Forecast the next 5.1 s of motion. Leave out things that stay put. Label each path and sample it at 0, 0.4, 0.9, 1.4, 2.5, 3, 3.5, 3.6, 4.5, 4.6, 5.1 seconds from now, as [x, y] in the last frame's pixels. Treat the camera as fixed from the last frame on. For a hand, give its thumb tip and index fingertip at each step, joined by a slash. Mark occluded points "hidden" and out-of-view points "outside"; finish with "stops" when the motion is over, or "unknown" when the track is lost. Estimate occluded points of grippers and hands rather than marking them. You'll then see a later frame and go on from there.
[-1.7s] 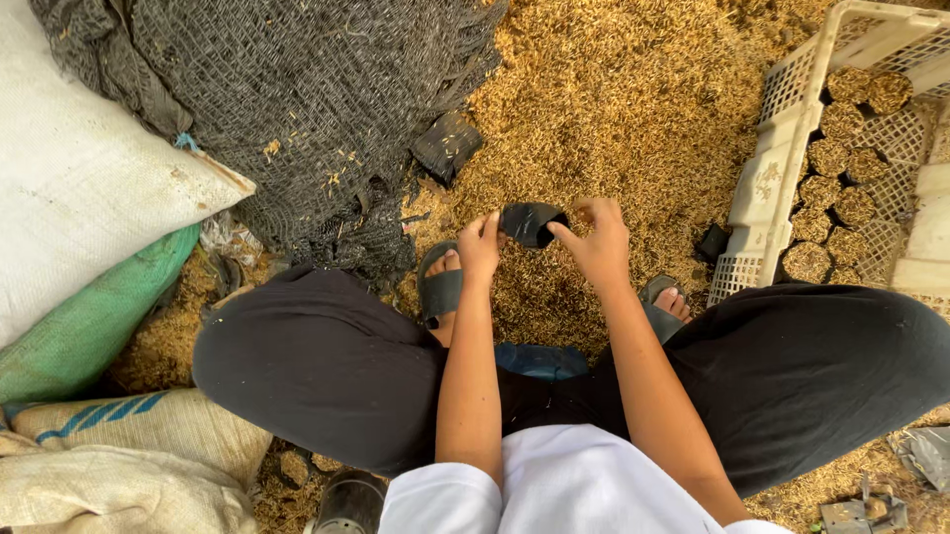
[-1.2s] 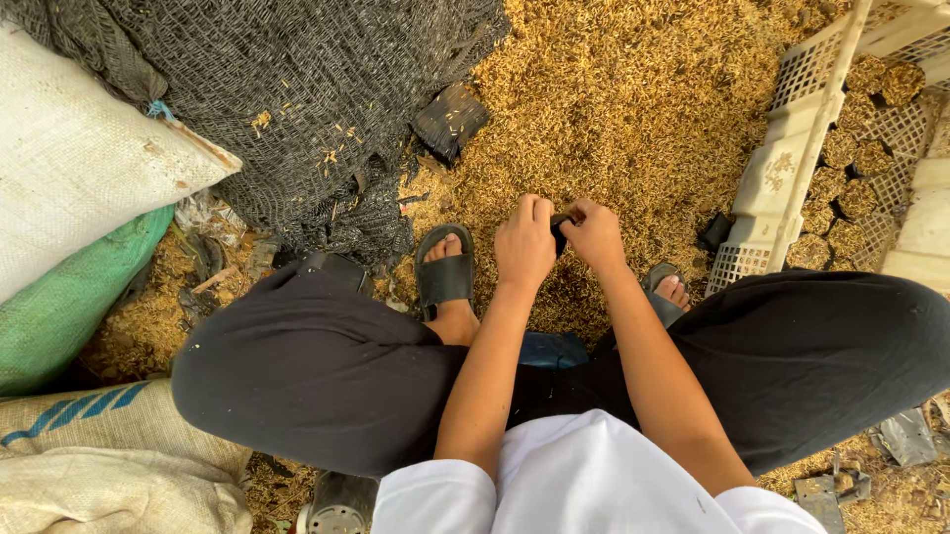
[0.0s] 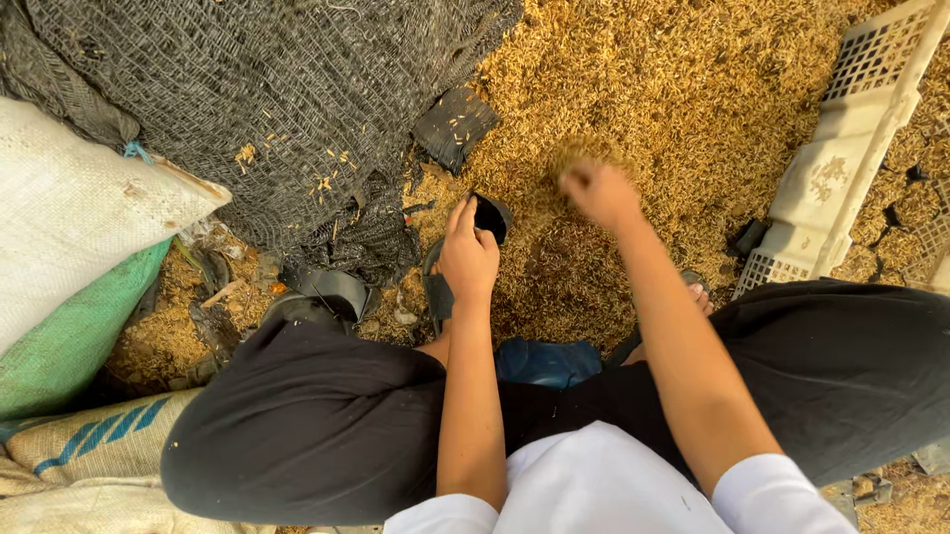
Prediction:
small black plastic planting bag: [487, 220] [501, 217] [545, 217] [564, 226] [548, 228] [567, 223] [563, 233] [562, 234] [565, 225] [565, 226] [551, 229]
left hand: [475, 231]/[470, 202] [489, 224]/[485, 195] [532, 226]/[535, 195] [567, 238]/[566, 201] [550, 242]/[546, 203] [552, 230]/[555, 202] [553, 242]/[561, 208] [552, 241]/[561, 210] [580, 215]/[582, 209] [575, 211]/[580, 205] [525, 201]/[532, 208]
right hand: [565, 178]/[566, 174] [536, 238]/[547, 167] [575, 219]/[588, 201] [576, 216]/[587, 194] [583, 252]/[582, 228] [564, 233]/[582, 202] [577, 263]/[562, 224] [574, 260]/[559, 224] [534, 273]/[568, 222] [533, 275]/[565, 223] [565, 263]/[563, 227]

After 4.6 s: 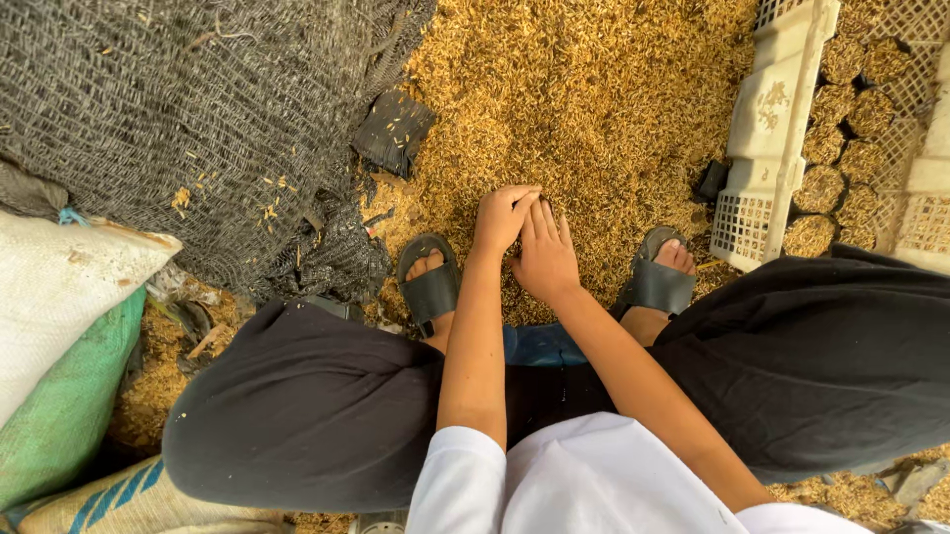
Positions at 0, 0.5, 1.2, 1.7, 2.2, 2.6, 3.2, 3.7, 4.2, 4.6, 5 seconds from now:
small black plastic planting bag: [531, 206] [518, 212] [520, 213] [527, 217] [523, 203] [525, 206] [524, 223] [519, 216] [534, 221] [523, 220] [520, 223]
left hand: [536, 190]/[541, 183] [486, 190]/[496, 196] [512, 212]/[505, 225] [537, 203]/[523, 186] [511, 174]/[513, 166] [535, 195]/[535, 187] [515, 201]/[523, 198] [490, 191]/[500, 187] [530, 203]/[532, 196] [514, 199]/[511, 188] [508, 219]/[498, 197]
right hand: [511, 261]/[531, 204] [539, 243]/[530, 208] [537, 257]/[521, 224] [519, 232]/[525, 223] [513, 256]/[527, 206] [503, 261]/[520, 210] [515, 268]/[509, 236] [529, 238]/[541, 202] [513, 268]/[523, 218] [536, 222]/[523, 203] [556, 257]/[549, 232]

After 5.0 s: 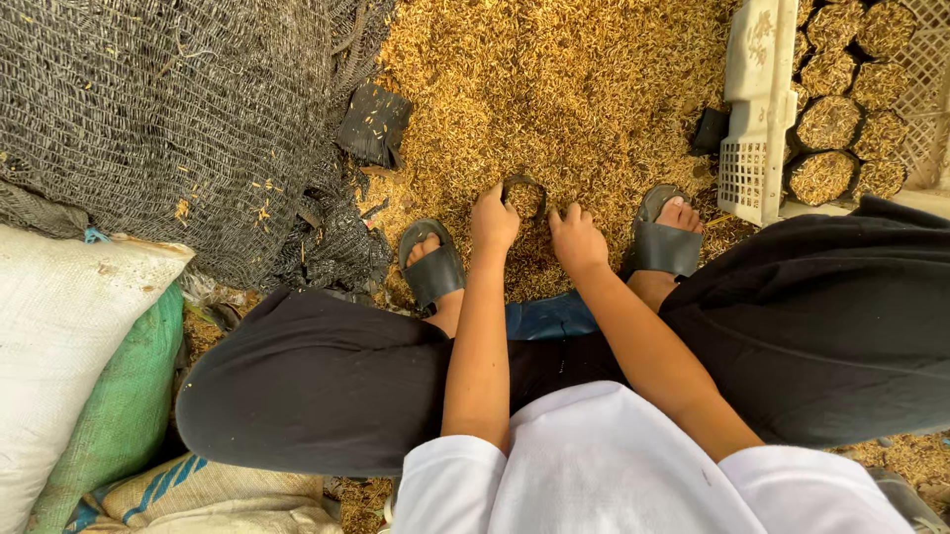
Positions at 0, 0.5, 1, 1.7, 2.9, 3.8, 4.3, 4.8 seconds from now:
left hand: [510, 197]/[499, 176] [512, 195]/[502, 175] [494, 214]/[460, 171] [519, 206]/[506, 197] [509, 194]/[493, 175] [496, 178]/[483, 173] [493, 170]/[431, 164] [488, 161]/[436, 149]
right hand: [563, 230]/[555, 205] [546, 197]/[547, 182] [559, 168]/[558, 158] [531, 211]/[537, 192] [522, 169]/[519, 162] [546, 186]/[548, 182] [614, 80]/[625, 71] outside

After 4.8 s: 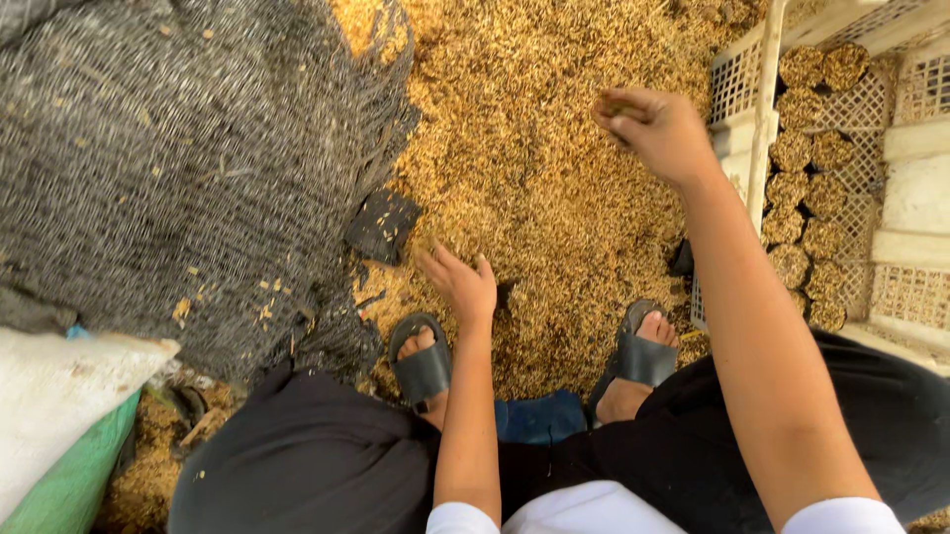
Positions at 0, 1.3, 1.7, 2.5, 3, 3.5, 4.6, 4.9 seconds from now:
left hand: [480, 255]/[431, 238] [497, 232]/[477, 214] [508, 271]/[494, 258] [545, 303]/[535, 256] [491, 273]/[478, 264] [502, 281]/[511, 309] [505, 275]/[491, 290] [510, 276]/[504, 281]
right hand: [613, 125]/[610, 95] [567, 207]/[574, 221] [551, 270]/[564, 241] [558, 267]/[547, 263] [548, 262]/[543, 262] [612, 203]/[605, 188] [523, 321]/[514, 273] [531, 328]/[515, 281]

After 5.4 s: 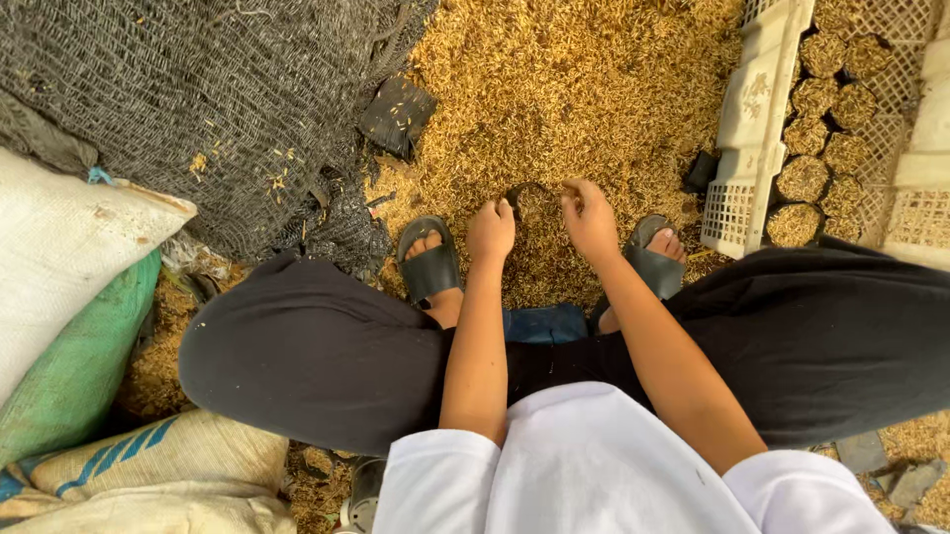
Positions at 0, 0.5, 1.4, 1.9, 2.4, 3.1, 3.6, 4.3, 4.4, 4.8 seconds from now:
small black plastic planting bag: [528, 203] [522, 205] [522, 204] [529, 201] [532, 208] [541, 210] [531, 211] [504, 195] [523, 197] [537, 192]
left hand: [506, 198]/[502, 215] [520, 212]/[517, 224] [509, 201]/[502, 194] [525, 184]/[529, 176] [537, 163]/[544, 165] [543, 191]/[544, 189] [521, 191]/[519, 189] [485, 183]/[486, 178] [506, 182]/[506, 177] [523, 175]/[519, 169]
right hand: [555, 205]/[556, 186] [529, 219]/[528, 213] [539, 208]/[546, 193] [524, 239]/[524, 198] [527, 254]/[531, 204] [522, 259]/[533, 212] [547, 177]/[540, 162] [545, 232]/[527, 218] [554, 224]/[548, 209] [557, 188]/[561, 180]

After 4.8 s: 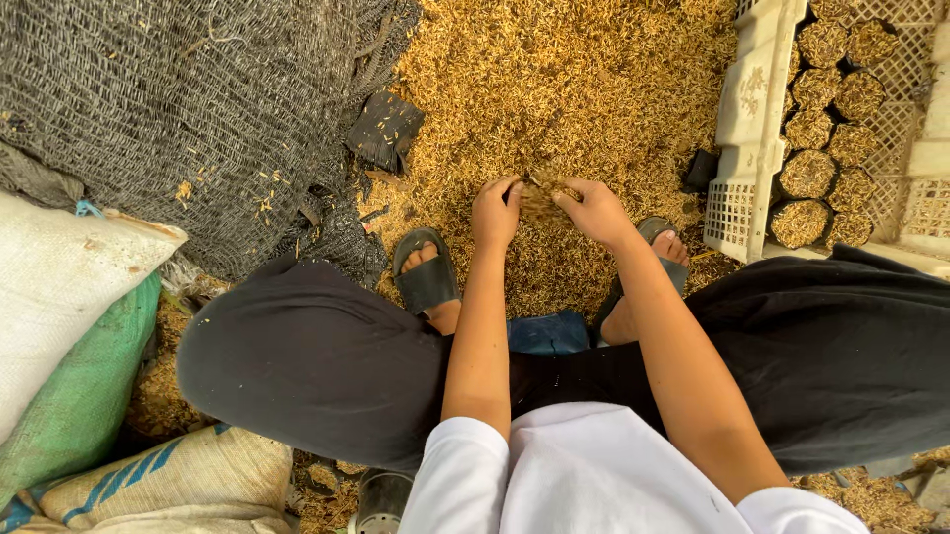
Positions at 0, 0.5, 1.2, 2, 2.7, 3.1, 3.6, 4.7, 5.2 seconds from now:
small black plastic planting bag: [534, 197] [520, 190] [522, 184] [522, 192] [549, 198] [522, 195] [526, 199] [522, 208] [533, 177]
left hand: [519, 180]/[516, 174] [515, 177]/[517, 171] [522, 158]/[516, 148] [506, 180]/[503, 171] [548, 197]/[553, 171] [510, 181]/[502, 166] [512, 181]/[509, 179] [517, 181]/[512, 172] [512, 156]/[506, 159]
right hand: [554, 192]/[558, 184] [541, 199]/[537, 194] [541, 181]/[536, 172] [520, 218]/[537, 167] [566, 200]/[590, 186] [524, 240]/[541, 171] [541, 238]/[519, 187] [522, 234]/[523, 189] [545, 179]/[555, 161]

